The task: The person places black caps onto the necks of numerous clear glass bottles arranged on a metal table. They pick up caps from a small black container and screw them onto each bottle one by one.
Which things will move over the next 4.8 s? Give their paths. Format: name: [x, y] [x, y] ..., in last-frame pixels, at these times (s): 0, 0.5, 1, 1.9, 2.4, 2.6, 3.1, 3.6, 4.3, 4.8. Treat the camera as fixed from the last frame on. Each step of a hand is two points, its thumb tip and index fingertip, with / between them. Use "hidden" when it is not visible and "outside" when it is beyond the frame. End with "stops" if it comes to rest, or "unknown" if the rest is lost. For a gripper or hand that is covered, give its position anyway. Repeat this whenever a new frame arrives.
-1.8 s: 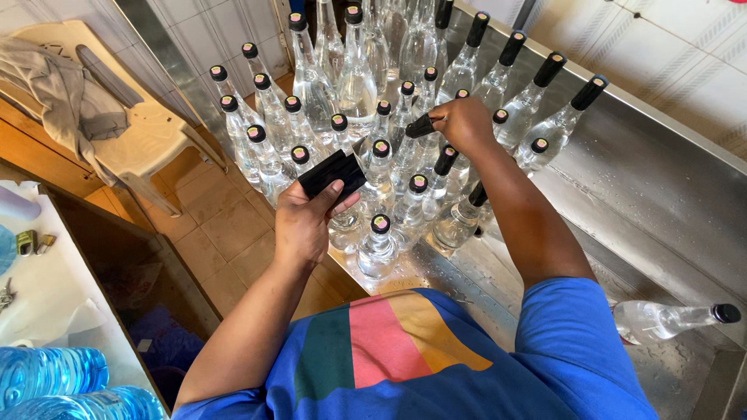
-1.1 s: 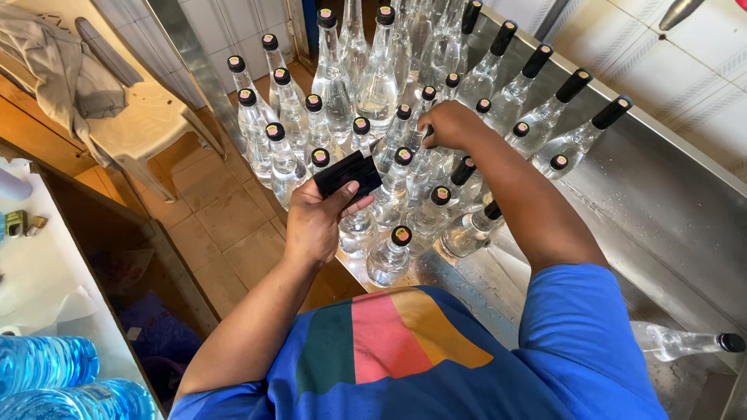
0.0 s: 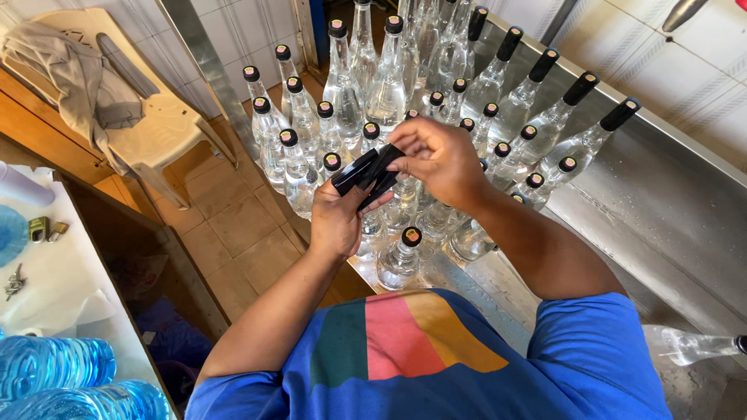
stack of black cap sleeves: [357, 173] [363, 176] [339, 174] [321, 176] [318, 178] [321, 181] [322, 180] [325, 179] [344, 180] [353, 178]
black cap sleeve: [383, 163] [394, 177] [420, 115] [416, 108] [413, 114] [418, 116] [416, 113] [408, 123] stops
black cap sleeve: hidden hidden hidden hidden hidden hidden hidden hidden [367, 182] [380, 174]
left hand: [377, 177]/[373, 162] [380, 182]/[375, 167] [351, 168]/[346, 159] [333, 173]/[329, 164] [330, 173]/[327, 164] [331, 175]/[329, 166] [333, 175]/[330, 164] [337, 174]/[332, 166] [364, 179]/[358, 169] [367, 182]/[367, 165]
right hand: [389, 165]/[390, 148] [422, 169]/[404, 164] [435, 111]/[430, 106] [410, 124]/[414, 104] [403, 131]/[416, 114] [413, 115]/[418, 103] [413, 117]/[415, 107] [404, 137]/[412, 112] [363, 175]/[368, 161] [390, 171]/[394, 161]

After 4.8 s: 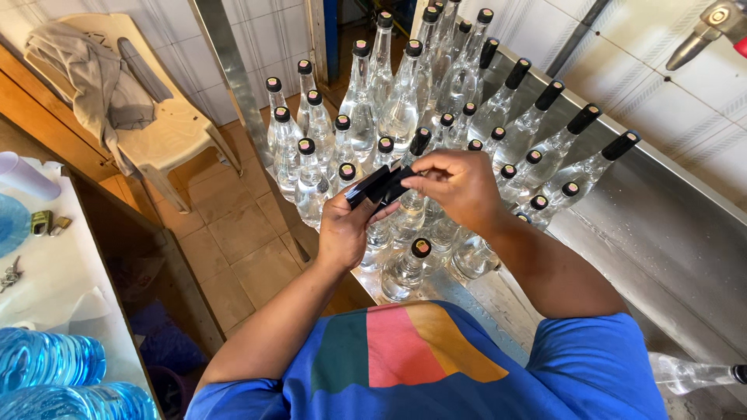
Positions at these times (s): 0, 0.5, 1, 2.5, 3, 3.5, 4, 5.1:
stack of black cap sleeves: [370, 187] [364, 180] [354, 179] [351, 179] [369, 186] [371, 189] [382, 192] [352, 189]
black cap sleeve: [398, 183] [469, 116] [450, 108] [443, 122] stops
black cap sleeve: hidden hidden hidden hidden [404, 171] [407, 178] [418, 182] [471, 102]
left hand: [383, 191]/[384, 175] [369, 180]/[368, 173] [356, 180]/[356, 170] [358, 180]/[356, 174] [386, 186]/[384, 180] [386, 190]/[384, 178] [396, 193]/[396, 178] [365, 182]/[365, 176]
right hand: [406, 182]/[410, 173] [479, 119]/[476, 113] [453, 98]/[451, 97] [417, 103]/[419, 105] [403, 168]/[405, 155] [425, 175]/[426, 166] [435, 190]/[430, 179] [460, 87]/[465, 79]

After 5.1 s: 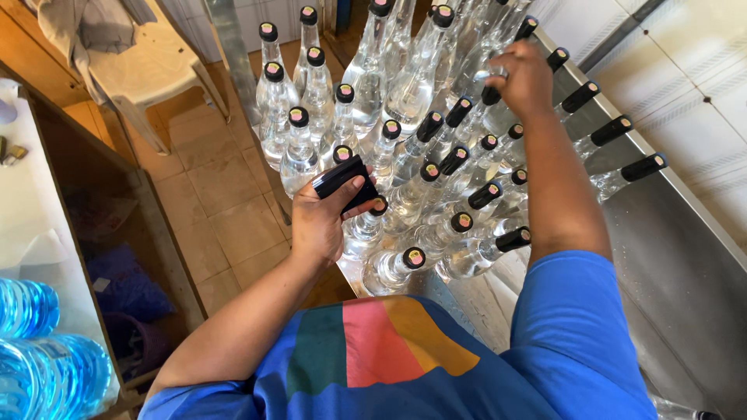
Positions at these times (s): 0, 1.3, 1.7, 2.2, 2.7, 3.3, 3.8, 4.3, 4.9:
stack of black cap sleeves: [345, 184] [420, 253] [432, 257] [417, 217] [396, 190] [392, 189] [393, 187] stops
black cap sleeve: hidden hidden [461, 279] [532, 206] [496, 137] [482, 140] stops
black cap sleeve: hidden hidden hidden hidden hidden hidden hidden [434, 189] [538, 122]
left hand: [361, 180]/[362, 170] [444, 277]/[450, 248] [436, 270]/[455, 254] [425, 223]/[430, 211] [410, 184]/[409, 177] [408, 188]/[407, 180] [408, 186]/[403, 177] [417, 203]/[418, 190] [410, 191]/[411, 179]
right hand: [486, 75]/[492, 64] [442, 267]/[463, 263] [460, 270]/[482, 272] [539, 220]/[541, 210] [506, 138]/[504, 131] [472, 151]/[477, 142] [457, 151]/[461, 134] [444, 192]/[455, 175] [550, 136]/[550, 125]

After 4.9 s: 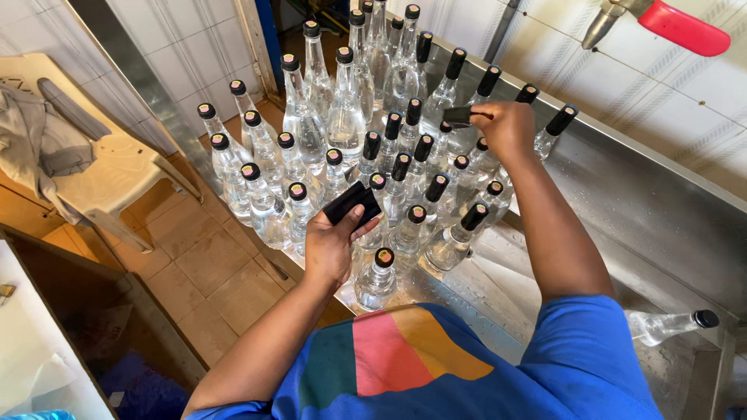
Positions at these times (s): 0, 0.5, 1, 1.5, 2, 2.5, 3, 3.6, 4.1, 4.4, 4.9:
stack of black cap sleeves: [351, 205] [346, 200] [346, 198] [340, 198] [337, 201] [341, 200] [410, 248] [449, 252] [422, 222] [405, 219] [395, 215]
black cap sleeve: [458, 115] [448, 118] [443, 118] [447, 124] [445, 128] [440, 137] [443, 130] stops
black cap sleeve: hidden hidden hidden hidden hidden hidden hidden [475, 262] [489, 167] [464, 155] [457, 158]
left hand: [363, 206]/[361, 196] [358, 200]/[355, 189] [358, 200]/[354, 188] [352, 199]/[348, 189] [347, 200]/[343, 191] [356, 202]/[351, 194] [438, 261]/[436, 246] [455, 263]/[462, 247] [431, 226]/[430, 213] [415, 222]/[412, 210] [406, 214]/[405, 209]
right hand: [471, 123]/[467, 115] [450, 111]/[449, 103] [440, 129]/[435, 109] [446, 135]/[443, 121] [436, 133]/[443, 109] [433, 127]/[440, 118] [432, 257]/[446, 249] [487, 265]/[493, 264] [501, 174]/[499, 163] [476, 155]/[473, 148] [457, 166]/[453, 158]

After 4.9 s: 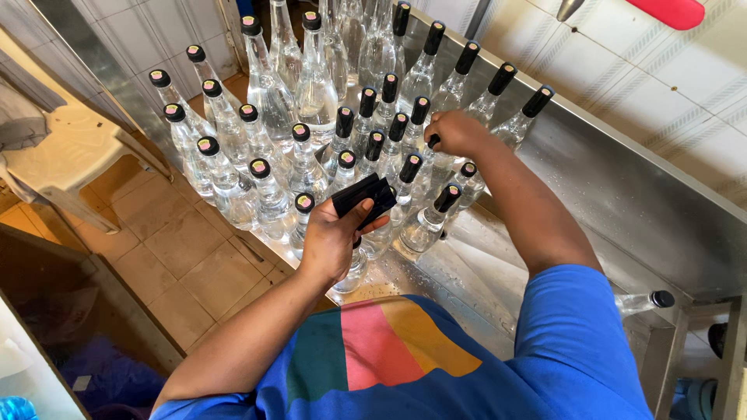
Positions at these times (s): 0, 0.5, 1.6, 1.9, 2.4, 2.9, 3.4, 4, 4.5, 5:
stack of black cap sleeves: [363, 197] [355, 190] [366, 194] [355, 187] [350, 185] [350, 185] [347, 188] [389, 219] [413, 228] [420, 229]
black cap sleeve: hidden hidden [401, 195] [481, 121] [462, 118] [458, 117] [450, 126] [459, 129] stops
black cap sleeve: hidden hidden hidden hidden hidden hidden hidden [421, 225] [441, 236] [491, 217]
left hand: [374, 196]/[374, 191] [366, 190]/[363, 185] [376, 200]/[377, 182] [364, 190]/[362, 176] [359, 188]/[357, 174] [360, 189]/[358, 176] [357, 191]/[355, 178] [410, 229]/[406, 214] [421, 241]/[426, 222] [425, 238]/[428, 223]
right hand: [433, 148]/[429, 140] [427, 157]/[427, 142] [430, 200]/[415, 184] [493, 122]/[489, 117] [467, 113]/[466, 107] [454, 129]/[457, 120] [447, 139]/[454, 124] [431, 222]/[437, 220] [446, 227]/[455, 225] [515, 224]/[504, 216]

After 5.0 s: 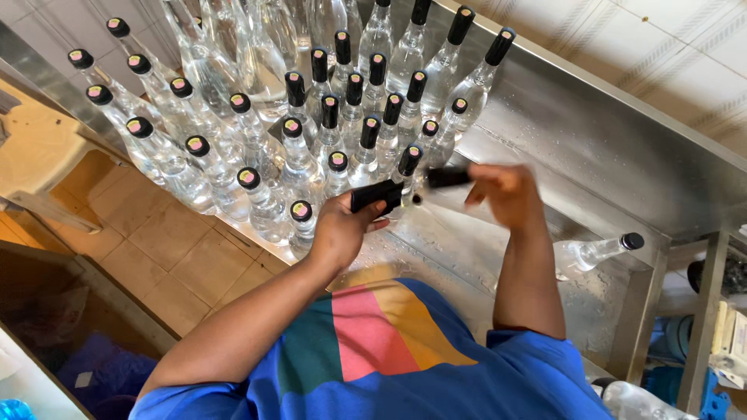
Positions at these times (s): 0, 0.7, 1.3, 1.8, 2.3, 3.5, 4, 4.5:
black cap sleeve: [448, 177] [434, 119] [429, 117] [435, 117] [432, 124] [422, 136] stops
black cap sleeve: hidden hidden hidden hidden hidden [408, 191] [460, 161] [466, 101]
right hand: [475, 182]/[462, 175] [432, 125]/[422, 101] [419, 131]/[432, 114] [421, 135]/[444, 99] [421, 144]/[437, 130] [410, 192]/[427, 183] [486, 169]/[475, 161] [476, 101]/[473, 94]

